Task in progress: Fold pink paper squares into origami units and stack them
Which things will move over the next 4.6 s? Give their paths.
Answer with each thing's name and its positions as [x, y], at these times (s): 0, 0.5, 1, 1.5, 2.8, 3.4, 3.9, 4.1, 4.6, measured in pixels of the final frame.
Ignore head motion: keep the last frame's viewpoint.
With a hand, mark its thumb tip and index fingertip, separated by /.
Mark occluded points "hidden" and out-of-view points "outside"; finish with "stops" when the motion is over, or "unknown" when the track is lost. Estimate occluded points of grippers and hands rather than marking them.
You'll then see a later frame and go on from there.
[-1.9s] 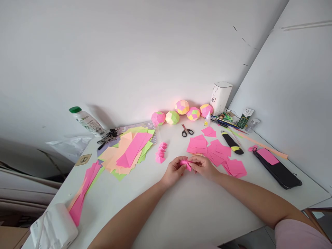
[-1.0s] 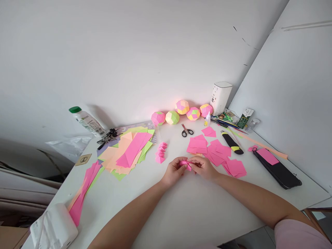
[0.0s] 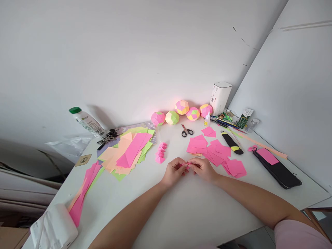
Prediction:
left hand: [188, 164]/[187, 167] [188, 165]/[185, 169] [186, 162]/[181, 173] [184, 160]/[185, 168] [186, 161]/[185, 168] [186, 161]/[187, 168] [188, 163]/[192, 166] [189, 164]/[193, 167] [190, 168]/[193, 170]

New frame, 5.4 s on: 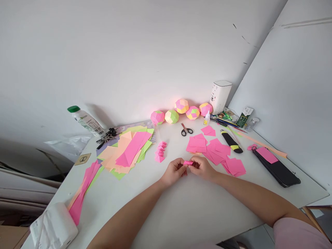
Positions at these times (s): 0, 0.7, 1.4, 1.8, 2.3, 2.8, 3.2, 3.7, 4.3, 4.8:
left hand: [188, 164]/[186, 168] [186, 161]/[184, 167] [185, 160]/[189, 160] [186, 162]/[188, 157] [187, 166]/[191, 158] [187, 164]/[189, 157] [188, 168]/[190, 158] [188, 168]/[190, 161] [188, 164]/[189, 166] [188, 163]/[186, 166]
right hand: [189, 166]/[192, 168] [190, 164]/[194, 166] [189, 166]/[189, 167] [189, 165]/[187, 167] [189, 164]/[190, 164] [188, 165]/[188, 162] [192, 168]/[191, 168] [191, 164]/[191, 164] [190, 163]/[191, 165] [192, 167]/[187, 162]

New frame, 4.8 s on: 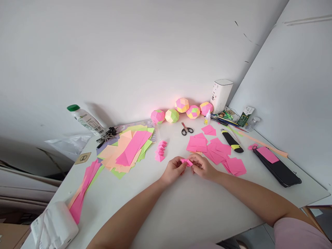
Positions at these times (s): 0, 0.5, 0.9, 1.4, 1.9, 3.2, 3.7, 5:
left hand: [188, 162]/[187, 165] [188, 161]/[191, 160] [187, 161]/[187, 156] [188, 165]/[190, 158] [188, 164]/[188, 156] [185, 159]/[187, 160] [183, 158]/[182, 161] [204, 194]/[206, 170]
right hand: [192, 167]/[187, 162] [191, 167]/[188, 168] [189, 168]/[187, 169] [190, 163]/[190, 165] [190, 163]/[192, 163] [190, 161]/[188, 165] [191, 159]/[191, 160] [191, 157]/[192, 159]

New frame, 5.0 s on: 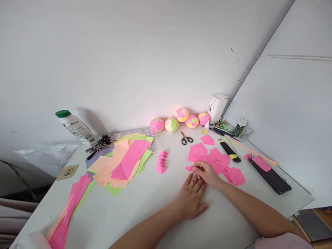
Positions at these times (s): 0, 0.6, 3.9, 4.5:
folded pink origami unit: [189, 168] [183, 172] [160, 172] [160, 172]
pink paper square: hidden hidden [198, 152] [191, 175]
left hand: [210, 207]/[208, 181] [207, 204]/[206, 182] [200, 185]/[198, 195] [190, 169]/[192, 167]
right hand: [194, 168]/[194, 169] [187, 169]/[187, 170] [199, 153]/[196, 155] [195, 174]/[193, 178]

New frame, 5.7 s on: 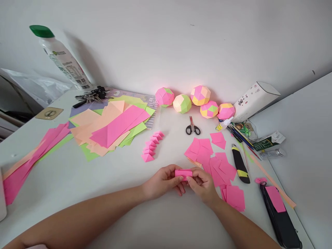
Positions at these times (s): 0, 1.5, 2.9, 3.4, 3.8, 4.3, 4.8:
left hand: [185, 177]/[186, 177] [186, 180]/[187, 183] [188, 182]/[185, 188] [188, 189]/[184, 189] [188, 183]/[184, 189] [188, 184]/[183, 185] [182, 168]/[181, 177]
right hand: [188, 178]/[189, 182] [189, 175]/[189, 180] [189, 176]/[189, 181] [186, 186]/[187, 188] [192, 181]/[194, 182] [188, 182]/[187, 184] [186, 179]/[186, 184]

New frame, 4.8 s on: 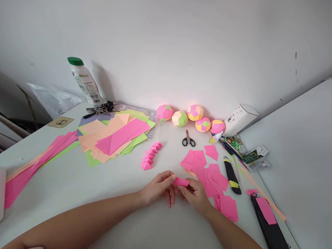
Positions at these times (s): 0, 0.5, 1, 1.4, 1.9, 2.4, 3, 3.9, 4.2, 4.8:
left hand: [177, 174]/[176, 183] [180, 182]/[177, 183] [179, 179]/[177, 185] [175, 176]/[169, 184] [177, 182]/[179, 192] [178, 186]/[181, 189] [180, 184]/[180, 190] [179, 183]/[178, 189] [179, 182]/[178, 189] [178, 187]/[175, 194]
right hand: [180, 187]/[180, 192] [181, 186]/[178, 190] [183, 190]/[183, 179] [181, 191]/[178, 187] [183, 187]/[181, 188] [184, 185]/[182, 187] [183, 184]/[181, 187] [185, 182]/[186, 175] [182, 184]/[180, 189] [182, 185]/[185, 195]

